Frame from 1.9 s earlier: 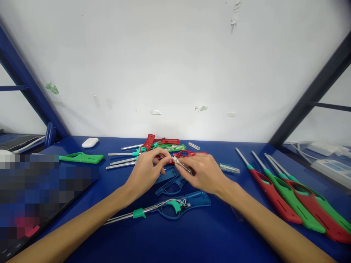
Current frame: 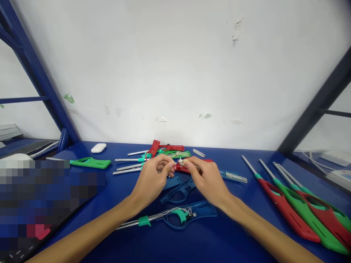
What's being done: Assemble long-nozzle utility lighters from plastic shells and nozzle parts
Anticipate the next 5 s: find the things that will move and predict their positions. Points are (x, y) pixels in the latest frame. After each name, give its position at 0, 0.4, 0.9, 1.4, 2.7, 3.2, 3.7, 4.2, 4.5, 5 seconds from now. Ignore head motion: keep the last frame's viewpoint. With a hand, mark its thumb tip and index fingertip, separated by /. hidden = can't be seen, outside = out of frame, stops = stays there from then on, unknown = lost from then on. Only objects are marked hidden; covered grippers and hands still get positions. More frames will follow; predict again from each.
clear gas canister: (182, 161) (179, 164) (175, 167) (190, 159) (193, 215) (193, 215) (196, 193) (192, 195) stops
blue lighter body with long nozzle: (175, 216) (175, 216) (175, 216) (175, 216) (182, 214) (183, 215) (183, 212) stops
left hand: (177, 163)/(175, 160) (177, 164)/(174, 159) (174, 166)/(170, 159) (180, 168)/(176, 165) (178, 200)/(177, 210) (180, 201)/(181, 206) stops
right hand: (181, 166)/(183, 166) (182, 163)/(178, 174) (177, 169)/(169, 177) (191, 157)/(189, 170) (195, 199)/(196, 212) (193, 198)/(194, 210) (197, 194)/(206, 201) (194, 194)/(204, 204) (193, 196)/(203, 205) (191, 197)/(202, 206)

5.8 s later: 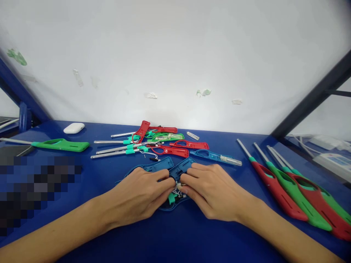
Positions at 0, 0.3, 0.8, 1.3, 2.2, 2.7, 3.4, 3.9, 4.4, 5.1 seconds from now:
clear gas canister: (180, 186) (180, 186) (184, 178) (182, 185) (183, 188) (185, 188) (185, 187) (192, 183) hidden hidden
left hand: (169, 188)/(166, 194) (170, 187)/(167, 193) (167, 185)/(171, 187) (170, 190)/(171, 188) (169, 196)/(178, 192) (172, 201)/(179, 193) (174, 202)/(180, 195) (165, 187)/(163, 191) stops
right hand: (180, 187)/(190, 194) (180, 186)/(190, 193) (183, 183)/(178, 177) (183, 186)/(183, 184) (187, 181)/(181, 186) (187, 182)/(182, 186) (187, 183)/(182, 186) (180, 193)/(175, 186) (177, 194)/(170, 193) (178, 195)/(170, 195)

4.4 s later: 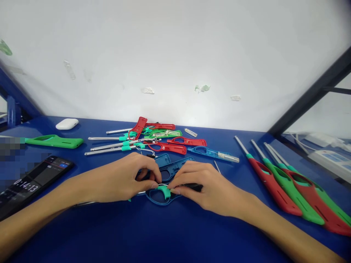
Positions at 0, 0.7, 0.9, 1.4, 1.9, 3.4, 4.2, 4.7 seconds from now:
blue plastic shell half: (210, 152) (210, 152) (210, 152) (210, 152) (210, 152) (207, 151) (229, 123) (198, 162)
left hand: (161, 186)/(159, 189) (160, 186)/(160, 189) (160, 184)/(158, 189) (159, 186)/(157, 192) (159, 188)/(156, 192) (157, 150)/(150, 164) (155, 148)/(150, 164) (161, 161)/(171, 145)
right hand: (173, 191)/(166, 190) (174, 192)/(166, 192) (174, 193)/(166, 192) (173, 192)/(167, 192) (174, 193)/(174, 193) (209, 153)/(208, 148) (233, 117)/(215, 121) (196, 150)/(187, 163)

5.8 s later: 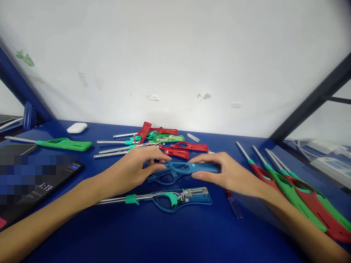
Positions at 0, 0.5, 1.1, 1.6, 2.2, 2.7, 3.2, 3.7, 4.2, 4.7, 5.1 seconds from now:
blue lighter body with long nozzle: (168, 199) (169, 201) (168, 201) (168, 201) (169, 201) (169, 201) (173, 197) (173, 182) (173, 185) (174, 171) (175, 176)
blue plastic shell half: (192, 168) (186, 193) (182, 197) (182, 197) (182, 198) (181, 197) (184, 193) (183, 180) (184, 183) (187, 172) (187, 176)
left hand: (166, 165)/(171, 162) (155, 192)/(157, 188) (149, 195)/(151, 195) (148, 196)/(150, 196) (150, 196)/(152, 197) (150, 199)/(150, 201) (155, 195)/(159, 191) (158, 182)/(158, 186) (165, 182)/(163, 189) (166, 175)/(172, 166) (171, 174)/(174, 173)
right hand: (191, 175)/(188, 168) (190, 209)/(180, 187) (187, 216)/(176, 193) (186, 215)/(175, 195) (185, 212)/(175, 191) (181, 210)/(176, 194) (183, 206)/(184, 193) (183, 188)/(184, 183) (184, 190)/(182, 183) (184, 181)/(187, 173) (183, 187)/(184, 176)

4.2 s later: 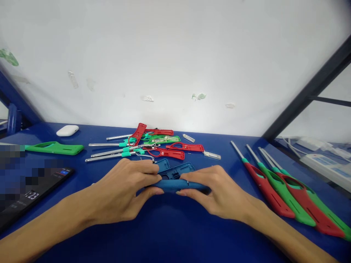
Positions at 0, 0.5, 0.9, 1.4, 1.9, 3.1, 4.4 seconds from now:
blue lighter body with long nozzle: (169, 187) (169, 173) (170, 178) (172, 174) (174, 173) (173, 167) (180, 157)
blue plastic shell half: (179, 185) (182, 173) (182, 178) (183, 173) (187, 171) (186, 169) (196, 164)
left hand: (160, 185)/(159, 192) (161, 177)/(167, 168) (166, 176)/(169, 175) (164, 177)/(170, 162) (157, 172)/(163, 171) (154, 162)/(161, 158) (151, 175)/(170, 175)
right hand: (179, 193)/(177, 185) (179, 183)/(182, 174) (178, 189)/(180, 177) (186, 179)/(182, 170) (187, 180)/(184, 171) (195, 166)/(179, 164) (208, 185)/(187, 144)

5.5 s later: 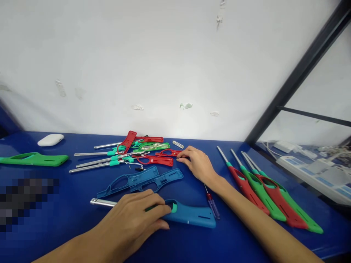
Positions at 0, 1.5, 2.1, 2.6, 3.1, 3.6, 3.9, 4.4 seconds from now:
blue lighter body with long nozzle: (169, 210) (156, 190) stops
blue plastic shell half: (184, 217) (168, 191) stops
purple-handled screwdriver: (210, 197) (210, 197) (210, 197) (210, 197) (210, 197) (210, 197) (214, 201) (209, 163)
left hand: (169, 222)/(174, 213) (156, 196)/(155, 198) stops
right hand: (179, 159)/(179, 153) (184, 176)/(177, 170) (183, 179)/(179, 178) (181, 179)/(180, 179) (181, 182)/(183, 179) (184, 173)/(187, 176) (211, 205)/(211, 207) (204, 176)/(207, 164)

